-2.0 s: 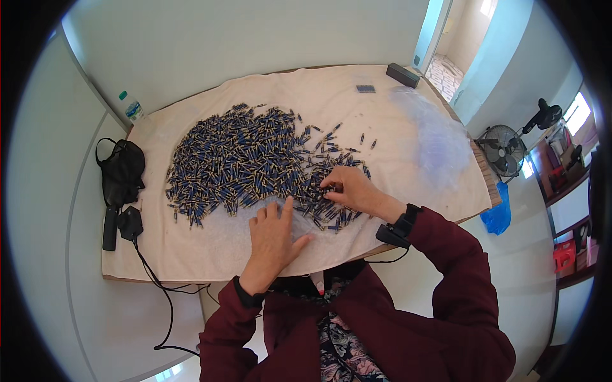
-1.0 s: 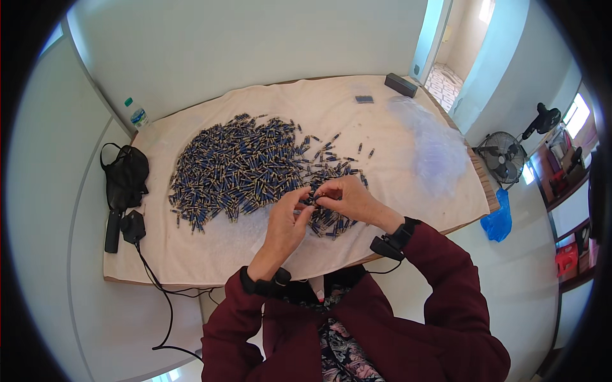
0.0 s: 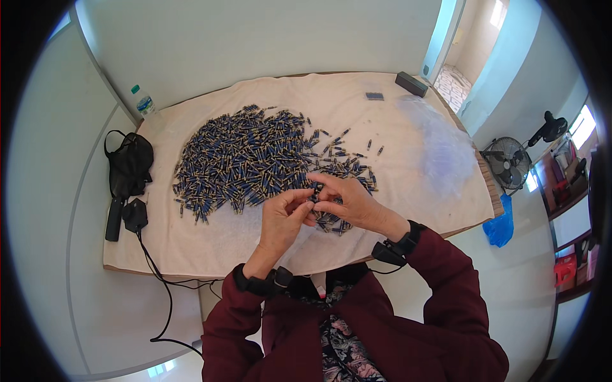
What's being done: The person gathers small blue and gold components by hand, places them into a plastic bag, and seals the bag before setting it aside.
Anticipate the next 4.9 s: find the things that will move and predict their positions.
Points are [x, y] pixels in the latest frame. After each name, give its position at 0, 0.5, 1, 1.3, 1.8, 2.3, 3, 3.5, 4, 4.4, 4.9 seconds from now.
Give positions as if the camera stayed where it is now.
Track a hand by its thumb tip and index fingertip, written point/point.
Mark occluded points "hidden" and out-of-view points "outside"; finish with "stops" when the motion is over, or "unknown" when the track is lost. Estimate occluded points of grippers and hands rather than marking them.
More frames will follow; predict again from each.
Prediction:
bunch of blue and gold components: [315, 197] [314, 208] [308, 206] [311, 198] [312, 210] [310, 215] [304, 222] [290, 232] [295, 229] [287, 230] [285, 231]
left hand: [310, 201]/[312, 194] [310, 213]/[312, 212] [297, 203]/[295, 204] [290, 206]/[294, 199] [291, 223]/[302, 216] [287, 228]/[293, 225] [297, 231]/[300, 228] [282, 234]/[282, 225] [285, 236]/[286, 229] [280, 229]/[282, 218] [296, 202]/[291, 189]
right hand: [318, 209]/[311, 180] [317, 224]/[309, 198] [312, 209]/[311, 201] [319, 202]/[318, 199] [320, 210]/[320, 210] [317, 215]/[318, 217] [301, 228]/[301, 221] [300, 231]/[300, 219] [293, 233]/[294, 222] [338, 201]/[338, 182] [310, 201]/[307, 180]

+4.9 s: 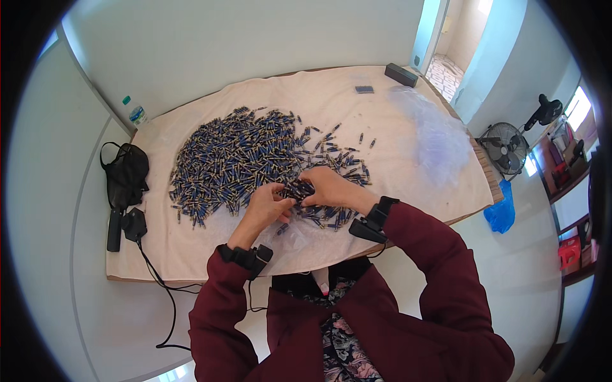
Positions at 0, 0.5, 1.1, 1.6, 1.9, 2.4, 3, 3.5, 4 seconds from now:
bunch of blue and gold components: [297, 191] [308, 176] [323, 175] [319, 192] [312, 199] [300, 203] [309, 221] [296, 234] [290, 235]
left hand: [292, 200]/[286, 188] [308, 185]/[309, 177] [317, 180]/[320, 177] [315, 189]/[321, 184] [310, 196]/[315, 193] [295, 206]/[296, 207] [281, 231]/[277, 228] [282, 232]/[278, 228] [278, 238]/[278, 231]
right hand: [306, 198]/[302, 178] [316, 179]/[314, 174] [327, 170]/[325, 178] [322, 197]/[326, 206] [313, 206]/[317, 212] [303, 209]/[309, 210] [317, 219]/[320, 219] [301, 231]/[302, 229] [300, 231]/[303, 225]

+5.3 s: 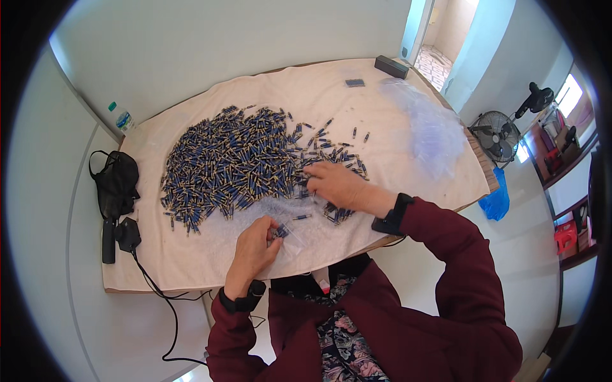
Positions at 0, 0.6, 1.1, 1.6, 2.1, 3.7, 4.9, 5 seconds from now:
small clear plastic bag: [285, 237] [273, 231] [278, 230] [284, 230] [282, 239] hidden hidden hidden
left hand: [278, 241]/[274, 228] [259, 254]/[248, 240] [269, 236]/[261, 234] [283, 239]/[281, 226] [275, 244]/[271, 229] [252, 243]/[248, 239] [289, 228]/[277, 246] [290, 228]/[277, 245]
right hand: [319, 192]/[312, 186] [311, 189]/[315, 169] [290, 190]/[292, 189] [333, 196]/[332, 185] [356, 181]/[353, 174] [314, 191]/[316, 185] [269, 208]/[272, 215] [270, 209]/[273, 216]

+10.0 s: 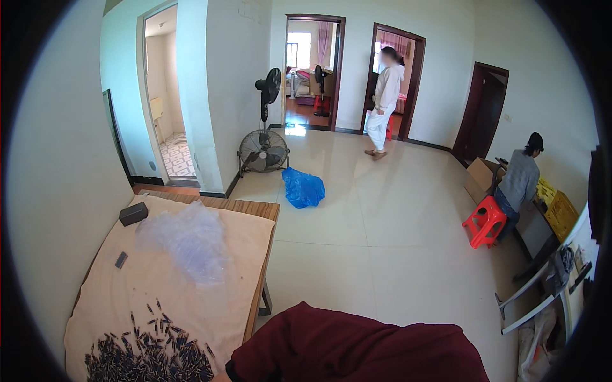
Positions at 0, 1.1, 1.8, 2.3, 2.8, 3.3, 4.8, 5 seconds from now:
right hand: outside outside outside outside outside outside [177, 374]/[163, 372] [184, 371]/[173, 368]

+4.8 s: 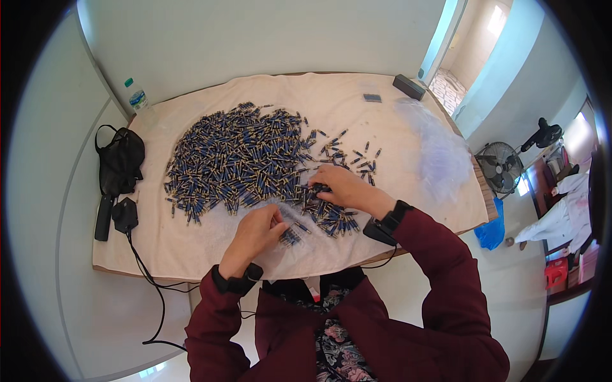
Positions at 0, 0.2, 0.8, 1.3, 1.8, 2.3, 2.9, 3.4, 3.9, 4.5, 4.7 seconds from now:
bunch of blue and gold components: [319, 189] [331, 195] [330, 187] [324, 178] [313, 187] [304, 208] [300, 205] [304, 215] [302, 218] [292, 230] [295, 232]
left hand: [285, 225]/[277, 222] [287, 222]/[280, 218] [294, 221]/[290, 216] [292, 222]/[289, 217] [293, 222]/[292, 217] [302, 215]/[301, 208] [290, 210]/[295, 212] [298, 217]/[299, 218] [298, 223]/[294, 228] [283, 233]/[276, 243] [287, 230]/[282, 241]
right hand: [318, 198]/[311, 183] [330, 204]/[325, 192] [331, 192]/[328, 191] [331, 185]/[324, 181] [322, 188]/[319, 184] [306, 202]/[299, 202] [314, 204]/[305, 196] [308, 232]/[300, 191] [310, 224]/[306, 209] [302, 224]/[296, 221] [304, 222]/[301, 222]

